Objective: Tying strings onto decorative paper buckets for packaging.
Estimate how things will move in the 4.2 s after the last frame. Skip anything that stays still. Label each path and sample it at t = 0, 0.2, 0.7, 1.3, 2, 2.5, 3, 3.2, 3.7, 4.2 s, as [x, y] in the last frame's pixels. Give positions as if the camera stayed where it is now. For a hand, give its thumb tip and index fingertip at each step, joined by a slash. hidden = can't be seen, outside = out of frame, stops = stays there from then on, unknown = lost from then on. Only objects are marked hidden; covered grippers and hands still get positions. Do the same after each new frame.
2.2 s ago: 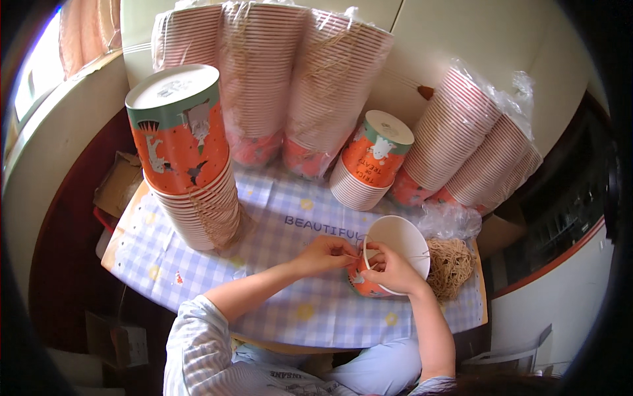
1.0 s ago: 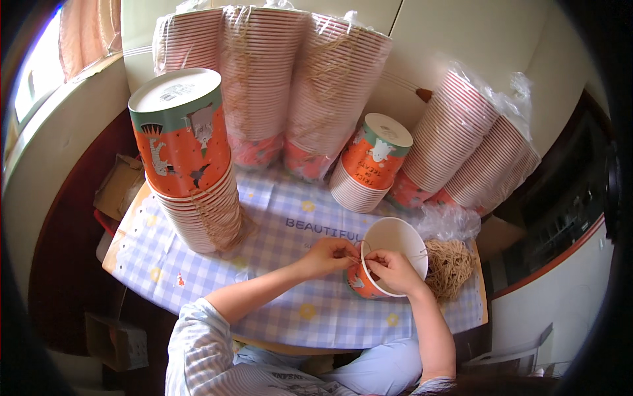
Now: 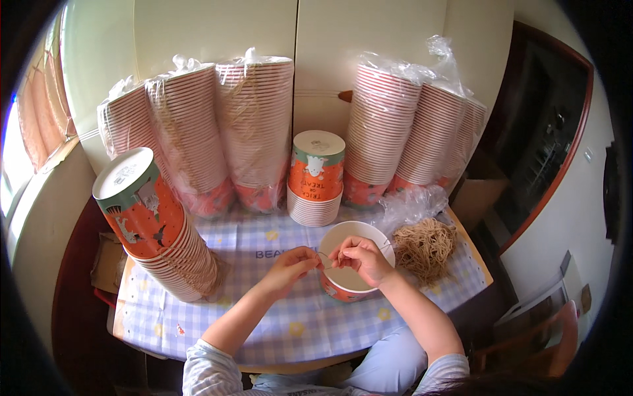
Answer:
left hand: [315, 259]/[317, 259] [328, 261]/[331, 260] [329, 268]/[328, 267] [322, 256]/[322, 256] [317, 257]/[318, 250] [324, 259]/[324, 257] stops
right hand: [347, 250]/[343, 254] [347, 247]/[343, 250] [339, 249]/[333, 247] [327, 264]/[328, 260] [330, 261]/[331, 259] [330, 260]/[330, 257] [331, 260]/[331, 256] [335, 267]/[329, 262] [332, 267]/[331, 262] [334, 264]/[338, 261]

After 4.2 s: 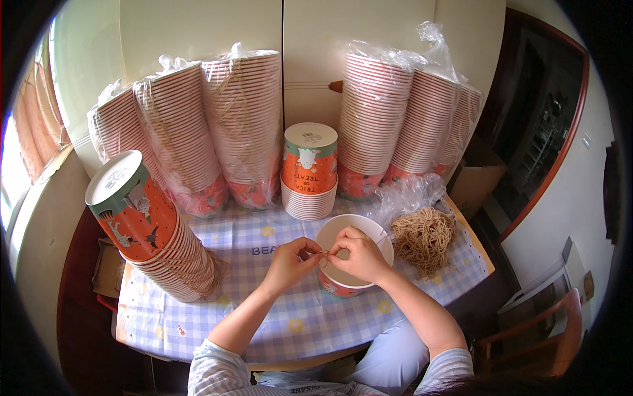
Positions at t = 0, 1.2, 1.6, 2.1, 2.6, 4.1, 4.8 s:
left hand: [320, 255]/[318, 252] [321, 257]/[318, 251] [320, 252]/[320, 246] [321, 254]/[321, 252] [320, 253]/[318, 250] [304, 245]/[302, 240] [320, 257]/[321, 253]
right hand: [330, 258]/[335, 255] [330, 257]/[326, 249] [328, 256]/[331, 244] [325, 259]/[325, 245] [332, 249]/[330, 248] [332, 247]/[331, 248] unknown

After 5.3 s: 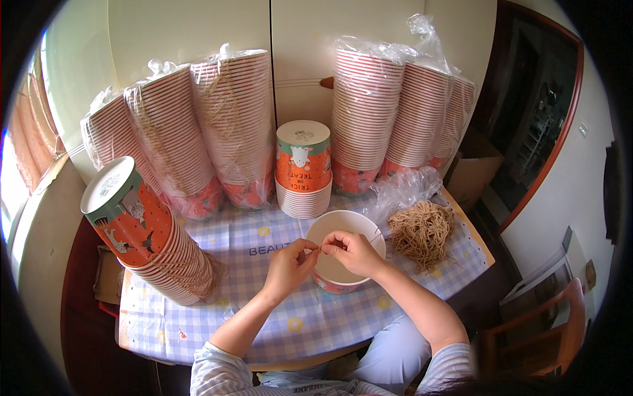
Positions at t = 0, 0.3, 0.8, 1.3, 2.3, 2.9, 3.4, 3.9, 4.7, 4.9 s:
piece of twine: [320, 248] [318, 249] [317, 250] [318, 250] [317, 250] [316, 253] [317, 252] [322, 252] [333, 235] [326, 242]
left hand: [316, 253]/[315, 250] [315, 252]/[314, 247] [311, 252]/[311, 247] [312, 255]/[311, 251] [312, 249]/[311, 248] [310, 247]/[307, 246] [310, 248]/[307, 245] [318, 257]/[316, 249] [310, 249]/[308, 245] [303, 251]/[300, 247]
right hand: [324, 248]/[324, 248] [324, 248]/[322, 248] [323, 248]/[321, 248] [323, 249]/[322, 248] [322, 250]/[321, 249] [322, 253]/[322, 253] [322, 255]/[324, 256] [323, 249]/[324, 247] [352, 219]/[357, 212] [343, 234]/[344, 227]

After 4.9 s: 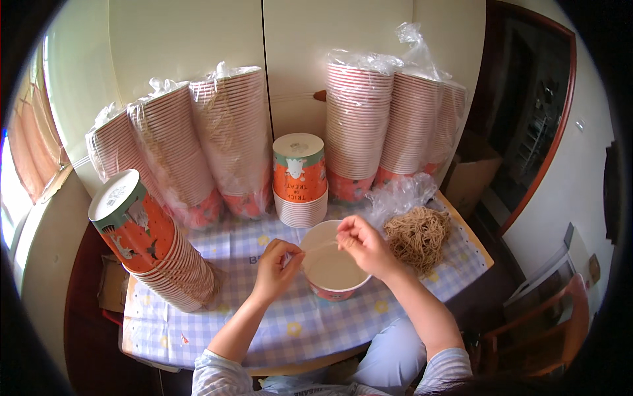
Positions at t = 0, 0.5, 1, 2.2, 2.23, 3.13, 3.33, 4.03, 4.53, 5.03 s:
orange and green paper bucket: [336, 260] [334, 255] [314, 248] [308, 250] [307, 251] stops
piece of twine: [321, 247] [302, 289] [306, 288] [306, 286] [304, 286] [301, 291] [299, 294] stops
left hand: [301, 257]/[298, 253] [297, 295]/[295, 293] [300, 294]/[302, 292] [297, 285]/[300, 286] [299, 287]/[302, 287] [300, 291]/[298, 292] [292, 286]/[293, 287] [291, 287]/[290, 287] [291, 289]/[288, 288] [286, 286]/[283, 282]
right hand: [337, 239]/[338, 233] [317, 305]/[323, 302] [323, 295]/[324, 296] [331, 299]/[334, 298] [326, 302]/[330, 300] [312, 306]/[317, 307] [315, 311]/[317, 312] [314, 312]/[318, 311] [312, 313]/[317, 314] [308, 316]/[316, 316]

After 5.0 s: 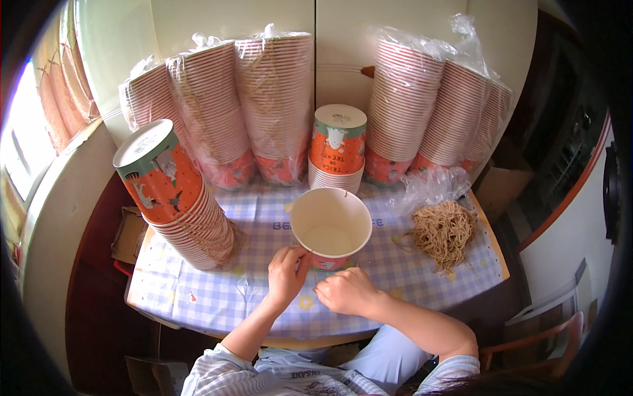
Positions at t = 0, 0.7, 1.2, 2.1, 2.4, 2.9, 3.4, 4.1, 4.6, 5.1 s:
orange and green paper bucket: [330, 228] [328, 260] [171, 175] [141, 143] [145, 156] [156, 167] stops
piece of twine: [315, 272] [334, 253] [119, 154] [119, 177] [114, 173] [132, 178] [139, 181] [175, 167] stops
left hand: [306, 258]/[304, 254] [286, 256]/[292, 251] [129, 154]/[139, 153] [142, 189]/[112, 139] [136, 183]/[130, 146] [149, 192]/[133, 159] [152, 195]/[137, 164] [266, 212]/[268, 194] [341, 144]/[337, 124] [338, 129]/[332, 116]
right hand: [322, 292]/[331, 293] [379, 233]/[390, 226] [246, 236]/[254, 152] [159, 75]/[173, 96] [145, 129]/[169, 108] [179, 173]/[185, 123] [182, 174]/[185, 133] [317, 287]/[314, 268] [317, 293]/[312, 277] [317, 293]/[312, 277]

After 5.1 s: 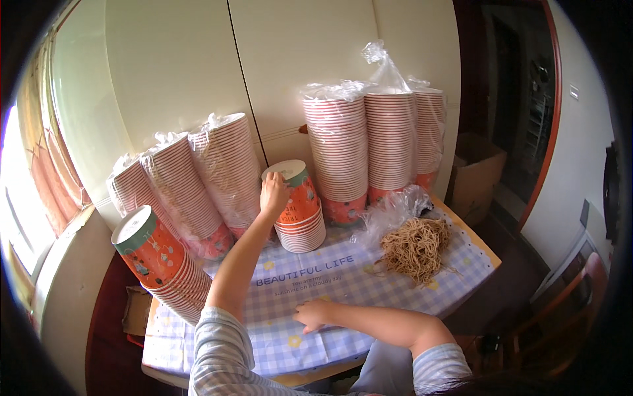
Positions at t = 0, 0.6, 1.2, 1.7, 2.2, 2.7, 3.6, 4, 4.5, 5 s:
orange and green paper bucket: [293, 191] [277, 195] [279, 277] [295, 276] [292, 279] [285, 274] [278, 274] [278, 280] [294, 286] [286, 273]
piece of twine: hidden hidden hidden hidden hidden hidden [375, 271] [321, 297] [296, 295] [296, 300]
left hand: [290, 188]/[281, 179] [237, 216]/[230, 210] [244, 281]/[248, 278] [269, 293]/[259, 280] [277, 304]/[262, 283] [269, 295]/[256, 280] [255, 287]/[250, 280] [255, 288]/[252, 283] [276, 296]/[265, 284] [290, 314]/[285, 301]
right hand: [307, 332]/[300, 320] [305, 263]/[301, 262] [316, 263]/[315, 255] [333, 259]/[328, 253] [330, 261]/[327, 254] [344, 270]/[340, 263] [379, 273]/[379, 271] [323, 295]/[323, 291] [298, 302]/[300, 299] [301, 300]/[303, 296]

